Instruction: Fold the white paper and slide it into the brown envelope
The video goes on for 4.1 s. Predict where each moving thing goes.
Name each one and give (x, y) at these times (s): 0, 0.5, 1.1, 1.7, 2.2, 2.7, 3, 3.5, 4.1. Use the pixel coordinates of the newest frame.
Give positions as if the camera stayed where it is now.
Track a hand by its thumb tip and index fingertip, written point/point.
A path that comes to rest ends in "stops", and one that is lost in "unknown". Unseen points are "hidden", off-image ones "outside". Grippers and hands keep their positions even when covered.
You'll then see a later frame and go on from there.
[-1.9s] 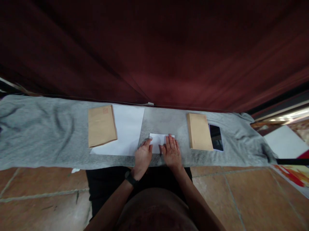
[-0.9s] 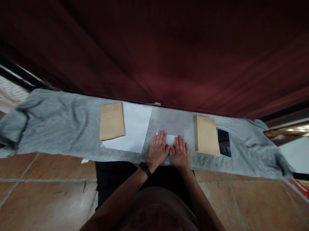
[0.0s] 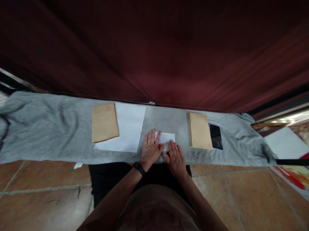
left hand: (164, 144)/(160, 133) (166, 146)/(159, 133) (166, 154)/(168, 144) (162, 162)/(166, 151) (157, 161)/(161, 149) (157, 161)/(160, 147) (166, 154)/(166, 143) (163, 143)/(162, 133) (163, 148)/(161, 135)
right hand: (165, 155)/(168, 143) (169, 149)/(169, 139) (170, 145)/(170, 135) (171, 144)/(170, 135) (175, 144)/(176, 135) (169, 156)/(170, 145) (169, 156)/(170, 145) (169, 157)/(168, 147) (171, 160)/(171, 148)

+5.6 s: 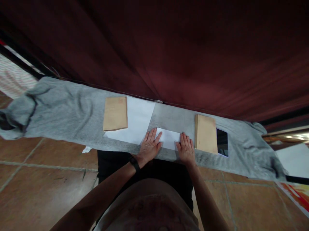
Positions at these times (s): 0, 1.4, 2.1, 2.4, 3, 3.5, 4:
folded white paper: (168, 139) (167, 139) (180, 130) (175, 133) (169, 136) stops
left hand: (161, 143)/(161, 133) (159, 137)/(155, 128) (165, 131)/(161, 126) (164, 138)/(159, 126) (157, 134)/(159, 122) (157, 134)/(158, 123) (168, 141)/(168, 131)
right hand: (177, 144)/(181, 134) (174, 152)/(177, 143) (179, 138)/(175, 136) (178, 138)/(174, 138) (180, 142)/(181, 135) (168, 142)/(171, 133) (170, 143)/(171, 133)

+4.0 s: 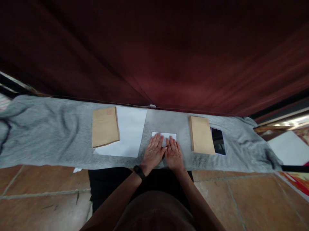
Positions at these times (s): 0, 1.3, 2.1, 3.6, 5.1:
left hand: (165, 148)/(163, 137) (164, 150)/(163, 138) (163, 148)/(162, 137) (158, 160)/(161, 152) (175, 148)/(177, 140)
right hand: (167, 150)/(167, 140) (166, 147)/(166, 137) (173, 148)/(173, 138) (156, 140)/(155, 132) (174, 160)/(172, 150)

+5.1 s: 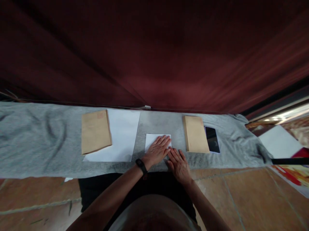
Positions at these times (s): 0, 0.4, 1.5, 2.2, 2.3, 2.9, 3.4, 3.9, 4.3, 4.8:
left hand: (169, 150)/(171, 141) (171, 146)/(172, 137) (161, 144)/(160, 133) (155, 147)/(154, 136) (156, 147)/(155, 136) unknown
right hand: (168, 162)/(166, 152) (168, 161)/(167, 152) (169, 161)/(167, 151) (169, 162)/(167, 151) (169, 161)/(167, 151) (159, 154)/(159, 144) (166, 150)/(167, 140) (171, 150)/(171, 140) (171, 145)/(171, 140) (170, 144)/(169, 145)

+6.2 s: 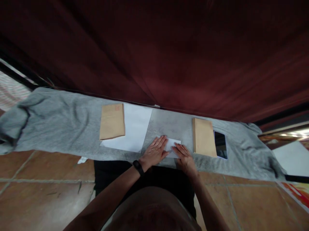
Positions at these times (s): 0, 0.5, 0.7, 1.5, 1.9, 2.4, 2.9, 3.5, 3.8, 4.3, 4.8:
brown envelope: (113, 121) (113, 121) (113, 121) (113, 121) (113, 121) (111, 120) (110, 119) (128, 130) (140, 127) stops
left hand: (168, 153)/(168, 141) (164, 154)/(163, 140) (164, 155)/(162, 141) (153, 141)/(153, 136) (118, 129)/(101, 122) unknown
right hand: (179, 159)/(172, 148) (178, 158)/(172, 149) (179, 157)/(172, 148) (179, 144)/(179, 143) (178, 145)/(180, 140) (178, 145)/(180, 140) (180, 144)/(180, 141) (181, 140)/(181, 137) (182, 140)/(182, 136) (181, 143)/(183, 137) (174, 143)/(175, 135)

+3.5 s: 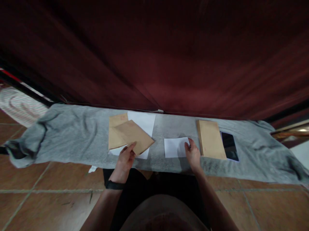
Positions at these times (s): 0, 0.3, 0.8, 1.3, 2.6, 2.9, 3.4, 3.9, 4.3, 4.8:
folded white paper: (177, 148) (178, 148) (177, 149) (177, 149) (177, 150) (178, 150) (178, 149) (178, 150) (177, 149) (183, 151)
brown envelope: (134, 137) (145, 133) stops
left hand: (136, 144)/(133, 145) (149, 151)/(149, 153) (179, 154)/(179, 144) (177, 154)/(177, 142) (173, 166)/(171, 150) (172, 167)/(173, 152) (172, 166)/(169, 151) (178, 159)/(176, 145) (170, 157)/(175, 149) (174, 144)/(171, 145)
right hand: (187, 143)/(187, 140) (188, 144)/(187, 139) (187, 146)/(189, 140) (180, 147)/(180, 138) (185, 156)/(188, 146) (175, 161)/(175, 150) (181, 166)/(184, 153) (181, 164)/(183, 152) (184, 162)/(181, 151) (194, 146)/(191, 146)

